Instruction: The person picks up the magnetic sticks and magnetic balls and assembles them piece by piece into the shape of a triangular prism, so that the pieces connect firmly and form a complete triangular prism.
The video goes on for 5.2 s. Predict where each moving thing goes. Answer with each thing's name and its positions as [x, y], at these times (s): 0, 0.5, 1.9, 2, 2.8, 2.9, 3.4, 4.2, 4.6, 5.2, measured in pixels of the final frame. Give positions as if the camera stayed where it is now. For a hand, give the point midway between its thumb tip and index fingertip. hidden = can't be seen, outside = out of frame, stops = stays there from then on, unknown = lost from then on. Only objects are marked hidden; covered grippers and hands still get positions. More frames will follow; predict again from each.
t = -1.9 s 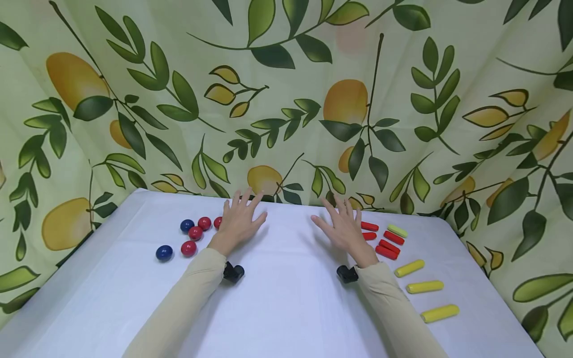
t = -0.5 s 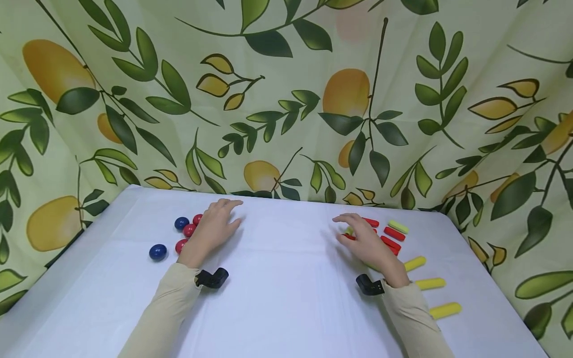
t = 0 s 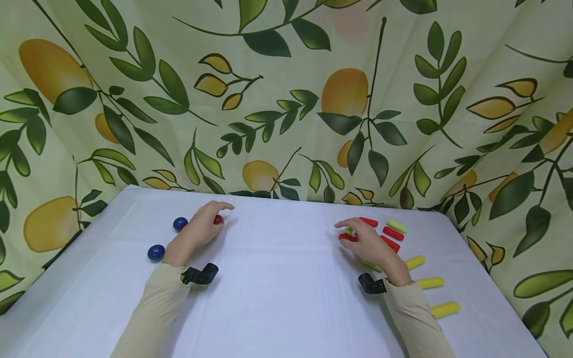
red magnetic ball: [218, 220] [225, 225] [246, 234] [246, 233] [256, 240] [260, 242] [271, 248] [282, 256] [285, 257] [285, 260]
short red magnetic stick: [348, 238] [349, 238] [336, 242] [336, 242] [329, 246] [327, 247] [317, 250] [303, 257] stops
left hand: [229, 218] [233, 228] [249, 238] [249, 238] [260, 244] [264, 245] [273, 251] [287, 260] stops
right hand: [342, 236] [347, 243] [336, 246] [335, 246] [328, 249] [325, 250] [316, 254] [301, 260] stops

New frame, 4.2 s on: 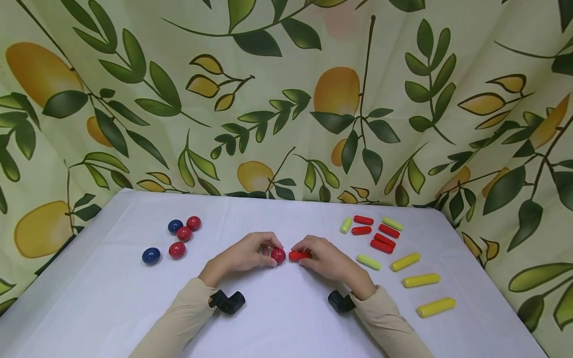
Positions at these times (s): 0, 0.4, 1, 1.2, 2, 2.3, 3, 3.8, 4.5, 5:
red magnetic ball: [278, 256] [280, 257] [280, 260] [280, 262] [279, 262] [280, 263] [280, 263] [283, 266] [283, 272] [292, 266]
short red magnetic stick: [299, 257] [298, 257] [297, 256] [297, 257] [297, 259] [298, 260] [298, 260] [297, 258] [286, 254] [280, 253]
red magnetic ball: [193, 223] [193, 223] [193, 223] [193, 223] [193, 223] [193, 223] [193, 223] [194, 221] [204, 224] [219, 226]
left hand: [282, 260] [284, 262] [280, 262] [270, 249] [235, 225] [226, 222] [209, 219] [205, 217] [213, 222] [229, 227]
right hand: [297, 260] [296, 261] [298, 261] [298, 262] [297, 264] [297, 265] [297, 265] [297, 261] [284, 278] [291, 272]

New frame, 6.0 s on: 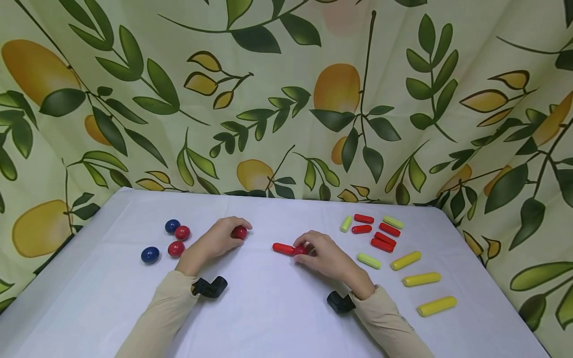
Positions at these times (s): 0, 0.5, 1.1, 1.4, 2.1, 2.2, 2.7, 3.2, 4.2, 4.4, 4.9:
red magnetic ball: [301, 252] [302, 251] [301, 247] [300, 248] [300, 250] [300, 251] [298, 251] [298, 255] [301, 267] [301, 269] [302, 272]
short red magnetic stick: [283, 249] [285, 249] [283, 245] [282, 246] [282, 250] [281, 251] [280, 251] [281, 255] [282, 267] stops
red magnetic ball: [239, 233] [247, 236] [254, 239] [261, 244] [264, 249] [263, 250] [262, 250] [262, 255] [262, 267] stops
short light green magnetic stick: [369, 261] [369, 261] [369, 261] [369, 261] [369, 261] [369, 261] [369, 261] [368, 260] [367, 258] [367, 258] [361, 252]
left hand: [249, 237] [257, 241] [261, 244] [269, 249] [273, 255] [271, 255] [268, 256] [270, 261] [272, 272] stops
right hand: [297, 257] [299, 256] [298, 252] [297, 253] [298, 255] [298, 254] [307, 248] [326, 253] [361, 264] [364, 265] [359, 256]

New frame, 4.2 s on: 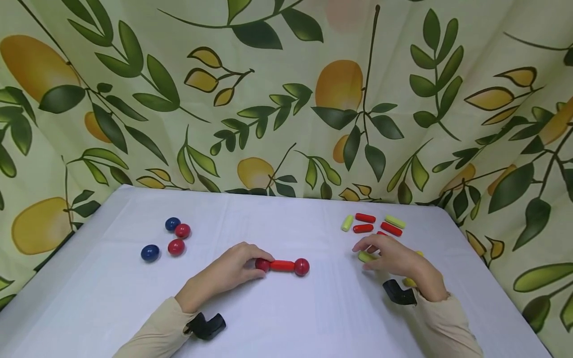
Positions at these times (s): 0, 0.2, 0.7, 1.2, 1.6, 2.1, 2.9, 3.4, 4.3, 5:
red magnetic ball: [302, 266] [302, 268] [303, 271] [307, 275] [308, 279] [309, 282] stops
short red magnetic stick: [283, 266] [282, 268] [283, 270] [286, 276] [288, 280] [289, 283] stops
red magnetic ball: [262, 266] [263, 267] [263, 269] [266, 275] [268, 279] [268, 281] stops
short light green magnetic stick: [368, 258] [368, 258] [362, 251] [351, 250] [339, 249] [327, 255] [313, 257] [308, 260] stops
left hand: [272, 271] [273, 274] [273, 275] [275, 280] [276, 286] [277, 290] [279, 292] [279, 293] [273, 277] [251, 250]
right hand: [362, 264] [365, 264] [360, 255] [349, 253] [338, 252] [326, 256] [312, 256] [306, 262] stops

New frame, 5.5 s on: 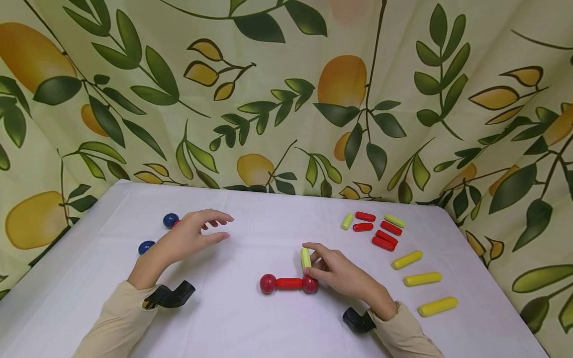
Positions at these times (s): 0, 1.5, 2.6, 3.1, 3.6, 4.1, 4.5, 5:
red magnetic ball: [310, 284] [313, 284] [308, 278] [308, 278] [306, 282] [304, 281] [301, 274] [302, 270]
short red magnetic stick: [289, 283] [297, 293] [300, 300] [300, 301] [299, 305] [297, 304] [298, 297] [304, 292]
red magnetic ball: [268, 283] [278, 307] [290, 323] [291, 324] [290, 329] [289, 327] [293, 321] [304, 316]
short light green magnetic stick: [305, 260] [300, 263] [290, 271] [289, 271] [288, 275] [283, 277] [283, 270] [282, 272]
red magnetic ball: [177, 224] [180, 228] [218, 236] [236, 248] [250, 259] [255, 266] [263, 272] [262, 272]
left hand: [230, 230] [188, 229] [226, 238] [244, 252] [258, 264] [263, 270] [272, 275] [272, 277]
right hand: [305, 261] [301, 269] [297, 279] [296, 279] [296, 282] [298, 283] [297, 279] [299, 273]

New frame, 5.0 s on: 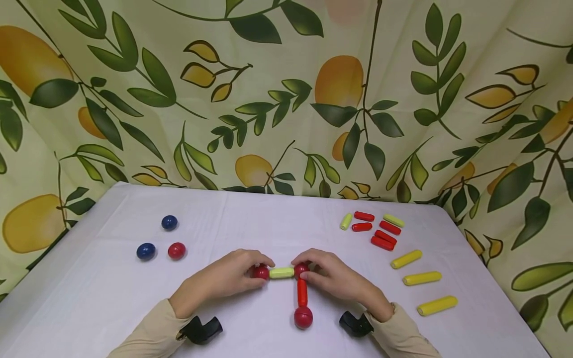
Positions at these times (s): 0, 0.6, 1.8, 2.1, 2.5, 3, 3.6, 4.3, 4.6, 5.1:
red magnetic ball: [301, 271] [300, 267] [294, 260] [294, 259] [293, 259] [294, 254] stops
short red magnetic stick: [303, 292] [303, 289] [299, 279] [299, 279] [299, 279] [303, 273] stops
red magnetic ball: [304, 317] [307, 314] [306, 301] [306, 299] [305, 300] [313, 292] [314, 290] stops
short red magnetic stick: [382, 243] [382, 243] [382, 243] [382, 243] [383, 243] [378, 246] [361, 240] [331, 248] [322, 252] [310, 262]
right hand: [298, 274] [317, 255] [369, 247] [379, 247] [382, 248] [378, 251] [359, 245] [331, 252] [322, 258] [310, 267]

